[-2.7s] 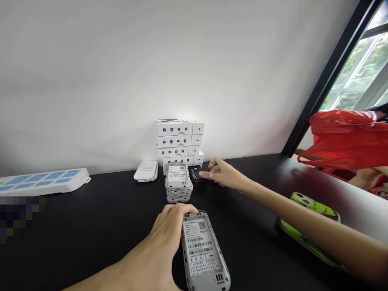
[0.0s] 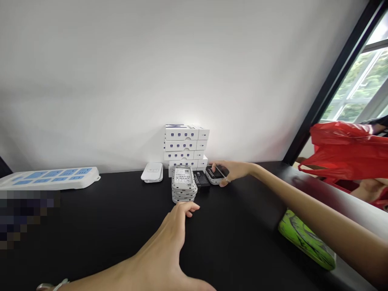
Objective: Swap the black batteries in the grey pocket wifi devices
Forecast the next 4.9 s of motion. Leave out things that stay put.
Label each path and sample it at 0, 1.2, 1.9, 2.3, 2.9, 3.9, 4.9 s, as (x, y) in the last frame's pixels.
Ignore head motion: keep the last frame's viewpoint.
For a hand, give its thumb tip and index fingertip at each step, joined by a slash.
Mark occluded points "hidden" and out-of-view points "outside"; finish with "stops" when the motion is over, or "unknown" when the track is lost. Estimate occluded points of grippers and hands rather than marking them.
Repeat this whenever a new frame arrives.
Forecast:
grey pocket wifi device: (184, 178) (209, 247) (208, 245) (210, 247) (210, 247) (233, 202) (238, 204)
grey pocket wifi device: hidden (183, 182) (183, 182) (183, 182) (183, 182) (183, 182) (207, 234)
black 3000mAh battery: (201, 178) (201, 178) (203, 183) (207, 219) (209, 241) (232, 199) (236, 203)
left hand: outside/(198, 210) outside/(196, 209) outside/(197, 209) (215, 288)/(194, 207) outside/(195, 205) outside/(197, 210) (215, 273)/(189, 205)
right hand: (223, 186)/(218, 172) (213, 222)/(235, 231) (206, 196)/(204, 177) (212, 245)/(202, 197) outside/(194, 223) (247, 218)/(222, 191) (223, 233)/(231, 227)

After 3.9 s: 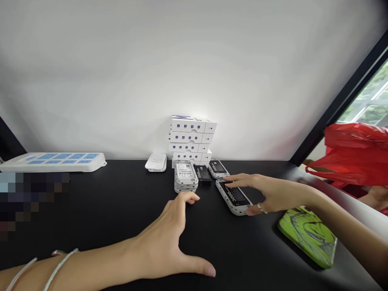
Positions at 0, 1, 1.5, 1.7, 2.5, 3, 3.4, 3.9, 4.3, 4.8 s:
grey pocket wifi device: (186, 173) (206, 223) (205, 227) (205, 226) (208, 229) (216, 230) (218, 202) (219, 179) (220, 166) (220, 166)
grey pocket wifi device: hidden (186, 175) (186, 175) (186, 175) (186, 175) (186, 175) (186, 175) (186, 175) (196, 192) (205, 225)
black 3000mAh battery: (202, 172) (202, 172) (204, 174) (205, 176) (206, 224) (215, 223) (217, 196) (219, 175) (220, 164) (220, 164)
left hand: (218, 280)/(198, 201) (211, 258)/(191, 195) (210, 266)/(194, 196) (209, 265)/(194, 197) (207, 265)/(194, 197) (216, 279)/(193, 194) (211, 262)/(192, 197) (198, 224)/(192, 201) (200, 223)/(187, 190) (207, 259)/(192, 197)
right hand: (246, 213)/(224, 185) (222, 224)/(230, 219) (205, 188)/(201, 174) (207, 190)/(205, 174) (208, 242)/(198, 209) (240, 263)/(203, 201) unknown

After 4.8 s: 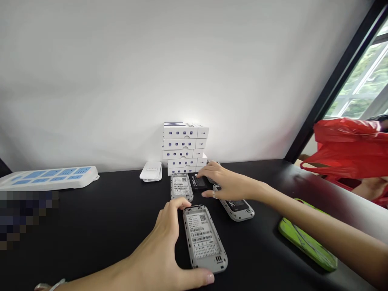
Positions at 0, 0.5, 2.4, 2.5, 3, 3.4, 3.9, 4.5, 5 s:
grey pocket wifi device: (204, 238) (204, 240) (209, 242) (208, 244) (205, 242) (228, 221) (235, 199) (237, 203) (237, 203)
grey pocket wifi device: (181, 188) (181, 188) (181, 188) (181, 188) (181, 188) (181, 188) (183, 196) (190, 217) (194, 225)
black 3000mAh battery: (199, 182) (203, 185) (209, 237) (208, 237) (205, 236) (227, 216) (235, 195) (236, 198) (236, 198)
left hand: (208, 276)/(189, 207) (209, 278)/(188, 207) (206, 276)/(192, 209) (207, 277)/(192, 210) (208, 282)/(188, 204) (205, 250)/(188, 203) (187, 216)/(184, 211) (194, 248)/(184, 192) (199, 262)/(182, 190)
right hand: (203, 197)/(198, 182) (207, 200)/(200, 173) (337, 222)/(296, 207) (320, 217)/(285, 200) (225, 262)/(192, 207) (254, 250)/(218, 203) (252, 216)/(232, 189) (203, 197)/(193, 174) (203, 205)/(191, 176)

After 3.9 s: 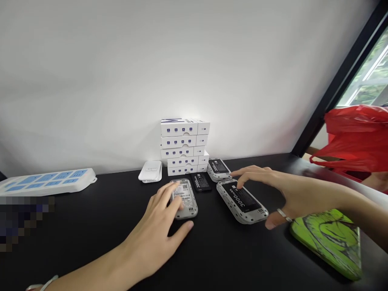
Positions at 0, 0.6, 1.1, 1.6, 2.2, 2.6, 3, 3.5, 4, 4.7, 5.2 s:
grey pocket wifi device: (242, 200) (245, 205) (245, 205) (245, 205) (245, 205) (245, 205) (241, 201) (212, 228) (199, 236) (201, 237) (201, 246)
grey pocket wifi device: (184, 199) (192, 223) (197, 232) (197, 230) (225, 188) (222, 167) (218, 166) stops
black 3000mAh battery: (241, 196) (243, 201) (243, 201) (243, 201) (243, 201) (243, 201) (239, 197) (214, 227) (196, 231) (197, 229) (200, 184)
black 3000mAh battery: (201, 183) (202, 183) (201, 188) (195, 225) (224, 184) (221, 164) stops
left hand: (189, 220)/(185, 214) (197, 256)/(184, 194) (203, 274)/(182, 192) (204, 268)/(180, 189) (209, 260)/(181, 189) (210, 258)/(181, 189) (211, 262)/(182, 191) (212, 282)/(186, 197) (206, 280)/(189, 202) (201, 271)/(186, 206) (207, 288)/(189, 217)
right hand: (261, 219)/(237, 189) (206, 198)/(194, 173) (206, 208)/(192, 175) (200, 254)/(191, 215) (240, 212)/(220, 179) (226, 179)/(223, 161) (225, 190)/(233, 174) (213, 245)/(210, 209) (195, 241)/(197, 214) (205, 237)/(190, 203) (205, 186)/(198, 188)

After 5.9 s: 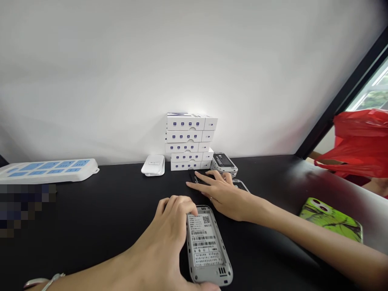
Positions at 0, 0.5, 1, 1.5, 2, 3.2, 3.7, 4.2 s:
grey pocket wifi device: (240, 187) (240, 187) (243, 200) (240, 216) (214, 237) (214, 240) (214, 241) (186, 181)
grey pocket wifi device: (207, 245) (198, 217) (185, 185) (184, 183) (184, 183) (184, 183) (184, 183) hidden
black 3000mAh battery: (239, 190) (239, 190) (244, 197) (243, 212) (216, 233) (213, 184) (204, 176) (205, 176)
left hand: outside/(198, 221) (200, 242)/(195, 204) (188, 194)/(188, 184) (210, 247)/(208, 214) (221, 280)/(206, 208) (215, 281)/(195, 202) (214, 279)/(198, 209) (186, 191)/(176, 163)
right hand: (210, 195)/(188, 183) (211, 178)/(203, 170) (256, 213)/(236, 185) (254, 252)/(233, 202) (228, 276)/(212, 216) (208, 193)/(204, 178) (217, 184)/(202, 174) (225, 165)/(223, 153)

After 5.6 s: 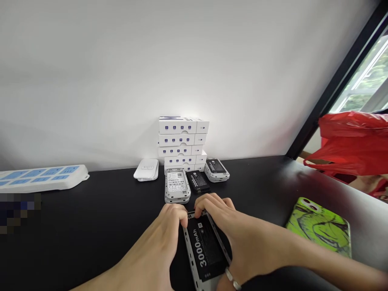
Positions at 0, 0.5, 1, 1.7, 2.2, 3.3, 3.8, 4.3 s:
grey pocket wifi device: (216, 170) (216, 170) (216, 170) (216, 170) (216, 169) (217, 237) (208, 246) (205, 248)
grey pocket wifi device: (207, 251) (209, 250) (208, 250) (206, 250) (179, 185) (178, 179) stops
black 3000mAh battery: (216, 167) (216, 167) (216, 167) (216, 167) (216, 166) (216, 230) (206, 240) (203, 237)
black 3000mAh battery: (206, 246) (206, 244) (210, 180) (198, 177) stops
left hand: (197, 290)/(188, 230) (201, 288)/(187, 233) outside/(182, 238) outside/(183, 236) (177, 197)/(165, 188) (202, 266)/(195, 225) outside/(195, 225) outside/(192, 212)
right hand: outside/(202, 226) (223, 271)/(199, 222) (207, 181)/(206, 180) (207, 185)/(199, 176) (221, 167)/(221, 168) (233, 286)/(212, 215) (208, 280)/(202, 220) (214, 254)/(203, 211)

